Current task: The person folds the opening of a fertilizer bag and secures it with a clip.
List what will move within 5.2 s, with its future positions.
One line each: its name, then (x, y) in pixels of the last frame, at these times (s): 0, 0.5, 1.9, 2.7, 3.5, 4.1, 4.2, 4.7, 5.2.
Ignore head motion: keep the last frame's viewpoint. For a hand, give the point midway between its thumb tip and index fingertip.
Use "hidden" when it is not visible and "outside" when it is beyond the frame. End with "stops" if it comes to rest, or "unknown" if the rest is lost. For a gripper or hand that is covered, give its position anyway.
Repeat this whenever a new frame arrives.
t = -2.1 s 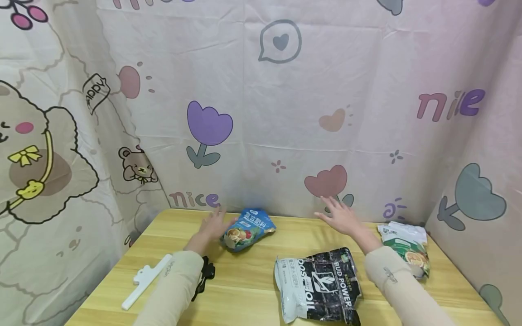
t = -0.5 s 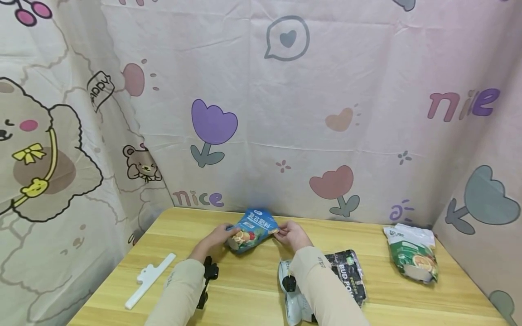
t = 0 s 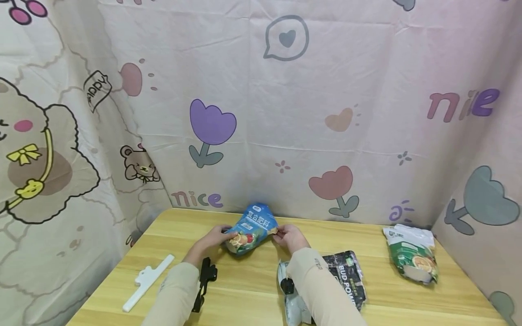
blue fertilizer bag: (250, 230) (250, 227) (243, 242) (243, 242) (243, 240) (243, 240) (244, 242) (244, 247) (244, 248)
left hand: (228, 233) (227, 238) (229, 245) (223, 223) (223, 221) (229, 215) (233, 221) (235, 227) (235, 229)

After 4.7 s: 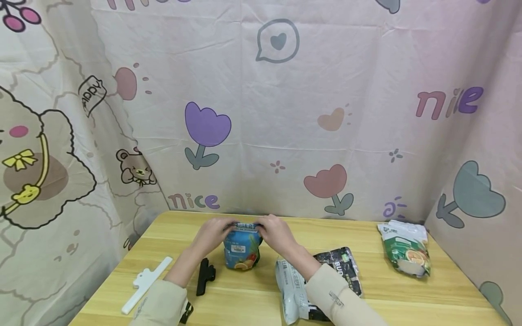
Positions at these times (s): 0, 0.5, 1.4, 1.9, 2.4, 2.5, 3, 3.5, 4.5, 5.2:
right hand: (248, 228) (249, 228) (238, 236) (240, 238) (239, 234) (240, 233) (242, 231) (247, 229) (246, 231) (247, 237)

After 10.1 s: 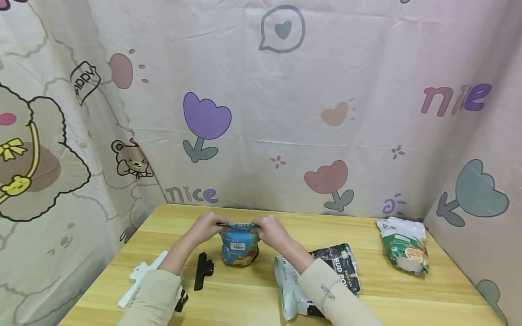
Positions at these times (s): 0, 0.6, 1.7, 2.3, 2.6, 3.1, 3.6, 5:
black bag clip: (202, 270) (202, 270) (202, 270) (204, 271) (205, 271) (213, 268) (215, 266) (229, 205)
left hand: (225, 230) (222, 229) (209, 224) (205, 273) (204, 272) (201, 267) (205, 267) (216, 205)
right hand: (245, 233) (248, 229) (252, 225) stops

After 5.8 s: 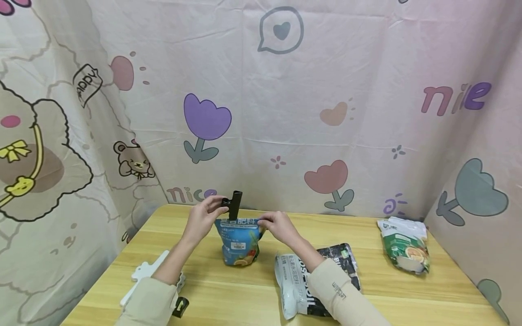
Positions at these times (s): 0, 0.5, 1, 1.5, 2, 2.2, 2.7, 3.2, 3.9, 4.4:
black bag clip: (233, 205) (238, 211) (241, 213) (244, 214) (247, 219) (248, 220) (247, 220) (242, 220) (240, 222) (237, 224)
left hand: (220, 205) (229, 208) (234, 214) (235, 215) (238, 221) (239, 220) (242, 221) (218, 223) (221, 239) (217, 249)
right hand: (252, 224) (252, 224) (255, 223) (255, 223) (256, 223) (256, 223) (254, 225) (254, 234) (246, 237) (240, 247)

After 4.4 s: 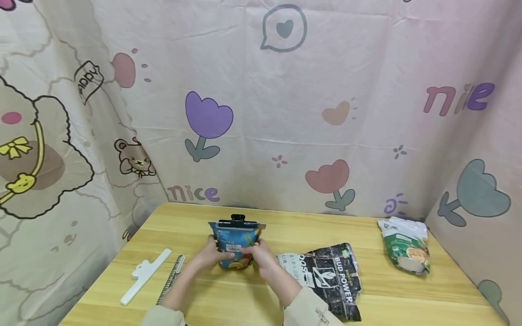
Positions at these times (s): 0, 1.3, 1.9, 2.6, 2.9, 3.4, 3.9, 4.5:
left hand: (217, 247) (220, 247) (210, 245) (213, 235) (248, 231) (279, 259) (279, 258) (283, 262)
right hand: (241, 246) (233, 252) (229, 250) (233, 250) (248, 250) (342, 251) (354, 270) (351, 255)

